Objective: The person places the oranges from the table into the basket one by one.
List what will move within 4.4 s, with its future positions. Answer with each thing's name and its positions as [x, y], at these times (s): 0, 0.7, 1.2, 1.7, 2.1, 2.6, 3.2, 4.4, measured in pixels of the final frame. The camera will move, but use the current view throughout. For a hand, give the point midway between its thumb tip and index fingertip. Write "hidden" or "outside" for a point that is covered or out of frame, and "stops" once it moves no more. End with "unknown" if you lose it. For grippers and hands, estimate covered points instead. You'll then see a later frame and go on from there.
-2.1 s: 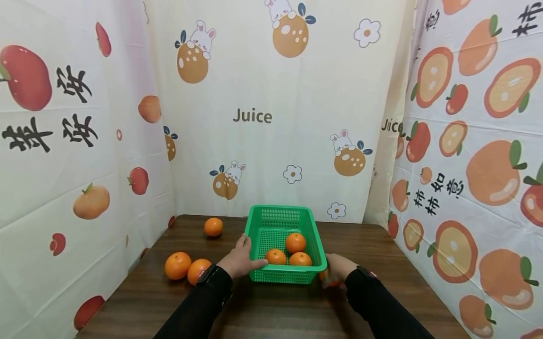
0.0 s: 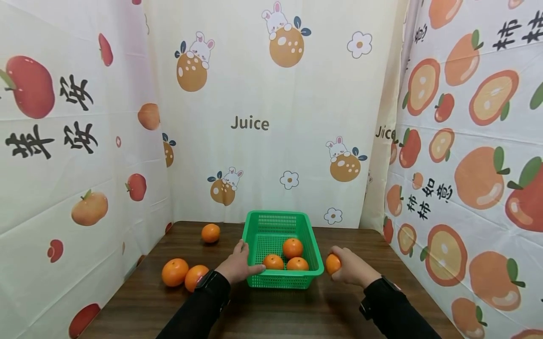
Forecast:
orange: [334, 264] [331, 258] [329, 256] [326, 254] [324, 253] [317, 252] [312, 252] [302, 247]
right hand: [332, 272] [329, 266] [327, 263] [324, 261] [321, 259] [314, 257] [310, 258] [297, 249]

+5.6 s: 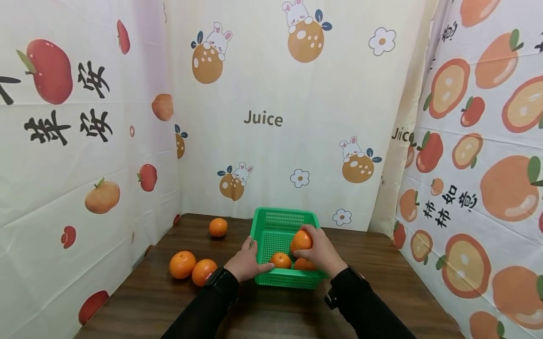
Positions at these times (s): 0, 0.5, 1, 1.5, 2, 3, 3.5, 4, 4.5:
orange: [303, 240] [298, 234] [293, 232] [291, 229] [285, 230] [280, 232] [278, 236] [279, 243] [280, 250]
right hand: [297, 242] [292, 236] [286, 232] [287, 229] [282, 233] [276, 234] [272, 235] [273, 242] [276, 252]

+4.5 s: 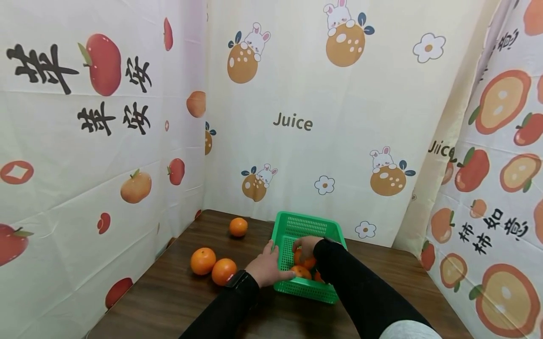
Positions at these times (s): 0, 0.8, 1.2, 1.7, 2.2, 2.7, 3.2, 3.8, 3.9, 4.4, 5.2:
orange: [224, 272] [224, 272] [224, 272] [224, 272] [224, 272] [224, 272] [224, 272] [224, 272] [224, 272] [224, 272] [235, 268]
right hand: [297, 259] [298, 261] [300, 256] [318, 258] [333, 265] [341, 268] stops

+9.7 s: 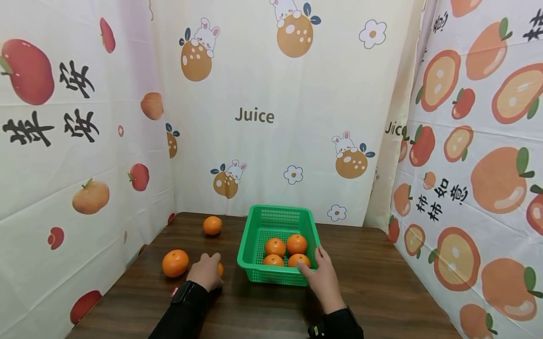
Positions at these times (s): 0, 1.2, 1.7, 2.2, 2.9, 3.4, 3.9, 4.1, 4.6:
orange: [211, 270] [212, 270] [212, 269] [214, 269] [215, 266] [216, 261] [221, 255] [223, 252] [228, 247]
left hand: [220, 273] [221, 273] [222, 274] [222, 275] [222, 272] [222, 266] [229, 259] [231, 255] [238, 253]

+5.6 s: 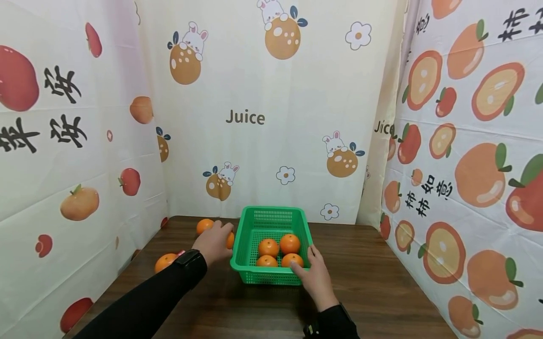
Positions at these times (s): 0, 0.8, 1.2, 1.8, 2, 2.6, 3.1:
orange: [224, 240] [232, 235] [238, 233] [242, 232] [242, 232] [247, 230] [249, 227]
left hand: [231, 244] [240, 237] [245, 238] [249, 238] [249, 238] [254, 234] [255, 231]

